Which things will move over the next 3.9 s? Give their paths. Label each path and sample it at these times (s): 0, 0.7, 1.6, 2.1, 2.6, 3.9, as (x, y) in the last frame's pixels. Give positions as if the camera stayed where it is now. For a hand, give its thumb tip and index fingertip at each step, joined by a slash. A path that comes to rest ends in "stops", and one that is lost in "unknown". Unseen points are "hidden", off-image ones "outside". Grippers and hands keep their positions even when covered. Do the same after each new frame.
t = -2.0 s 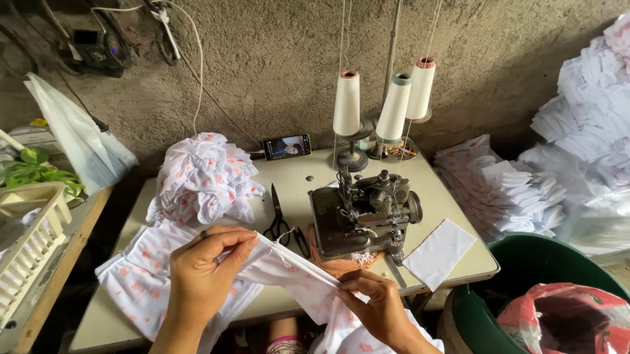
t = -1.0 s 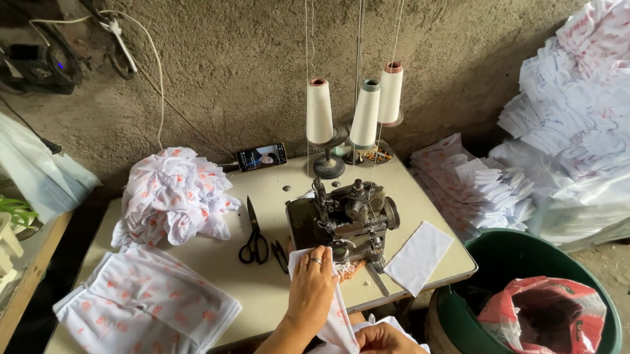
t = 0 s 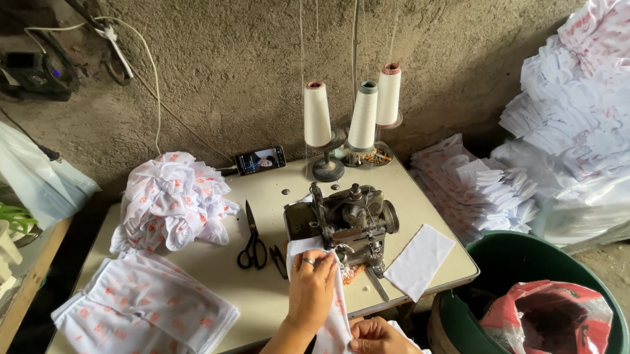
white baby pants with orange print: (333, 315) (329, 313) (332, 290) (323, 279) (320, 285) (304, 268)
left hand: (337, 266)/(332, 255) (337, 271)/(332, 256) (334, 259)/(314, 245) (301, 349)/(297, 347) (358, 344)/(352, 344) (267, 244)/(261, 245)
right hand: (349, 344)/(353, 349) (340, 308)/(345, 316) (344, 288)/(355, 301) (373, 338)/(373, 335) (363, 346)/(374, 350) (380, 349)/(378, 337)

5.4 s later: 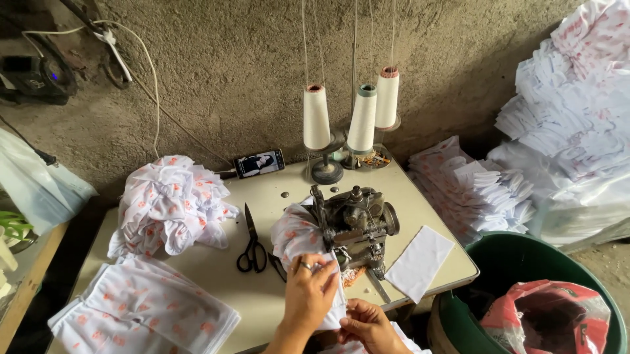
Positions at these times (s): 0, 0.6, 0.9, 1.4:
white baby pants with orange print: (305, 246) (313, 255) (310, 245) (302, 229)
left hand: (340, 274)/(332, 261) (295, 232)/(298, 210) (293, 204)/(295, 209) (281, 187)/(282, 190)
right hand: (341, 322)/(341, 310) (338, 286)/(340, 284) (338, 274)/(334, 264) (333, 273)/(333, 250)

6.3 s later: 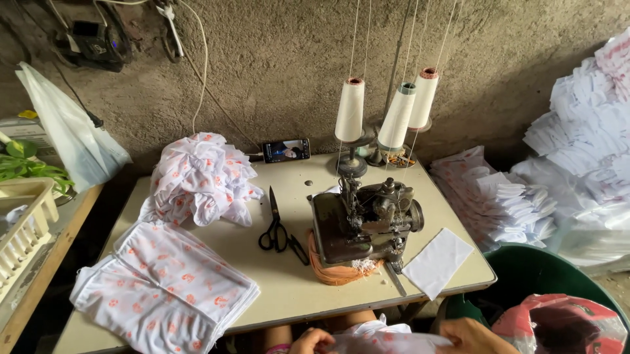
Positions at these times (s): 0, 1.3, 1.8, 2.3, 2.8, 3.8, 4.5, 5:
white baby pants with orange print: (384, 343) (331, 319) (328, 311) (322, 309) (345, 277) (294, 288) (307, 278) (338, 295)
left hand: (336, 353)/(333, 341) (328, 328)/(311, 294) (283, 283)/(288, 275) (257, 279)/(260, 265) (360, 323)/(362, 322) (310, 234)/(309, 226) (301, 213)/(303, 208) (341, 240)/(335, 237)
right hand: (434, 346)/(452, 349) (359, 291)/(355, 278) (360, 285)/(361, 273) (373, 268)/(368, 255) (340, 242)/(336, 238) (303, 307)/(313, 292) (342, 315)/(345, 317) (352, 343)/(350, 341)

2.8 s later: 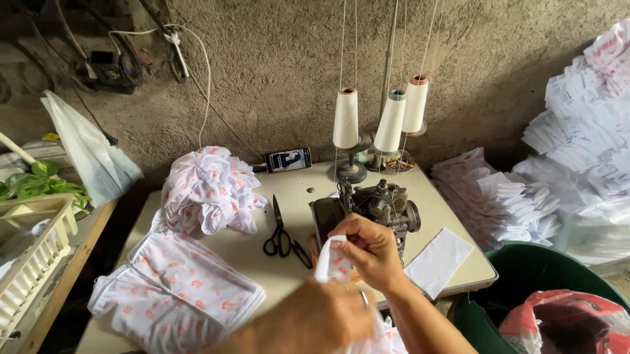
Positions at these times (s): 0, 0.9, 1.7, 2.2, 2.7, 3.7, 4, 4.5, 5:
white baby pants with orange print: (340, 275) (292, 286) (307, 279) (341, 298) (357, 303) (350, 295) (349, 293) (345, 278) (339, 251)
left hand: (356, 318)/(357, 317) (302, 232)/(301, 226) (299, 217)/(301, 213) (341, 245)/(336, 241) (352, 262)/(352, 241) (359, 262)/(356, 247) (359, 262)/(355, 249) (360, 258)/(335, 215) (361, 286)/(347, 266)
right hand: (334, 242)/(331, 238) (304, 307)/(313, 292) (342, 315)/(345, 317) (356, 345)/(355, 344) unknown

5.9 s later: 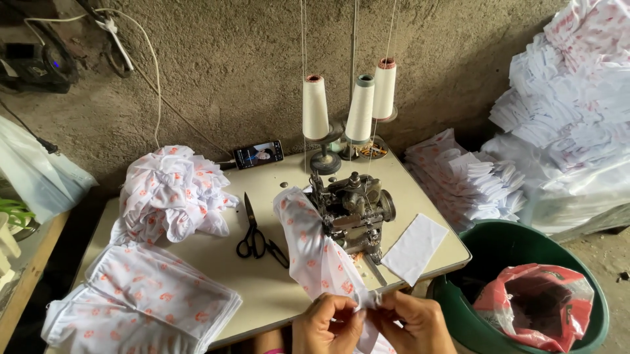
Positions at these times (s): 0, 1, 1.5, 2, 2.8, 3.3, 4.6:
white baby pants with orange print: (321, 261) (324, 261) (310, 259) (313, 262) (318, 255) (303, 235) (308, 235)
left hand: (361, 311)/(355, 312) (352, 283)/(378, 292) (264, 231)/(265, 230) (290, 247)/(288, 256) (340, 253)/(332, 238) (337, 258)/(330, 250) (290, 209)/(297, 204)
right hand: (369, 312)/(379, 315) (391, 299)/(405, 299) (374, 333)/(370, 315) (366, 334)/(364, 328) (380, 333)/(382, 328) (341, 315)/(343, 314) (334, 259)/(330, 249)

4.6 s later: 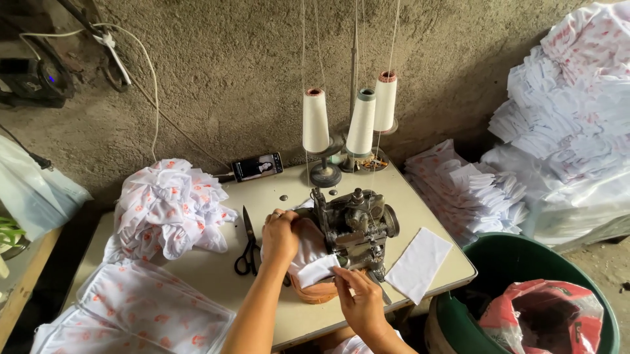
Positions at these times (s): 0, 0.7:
white baby pants with orange print: (310, 251) (293, 238)
left hand: (291, 224)/(299, 219) (268, 207)/(270, 212)

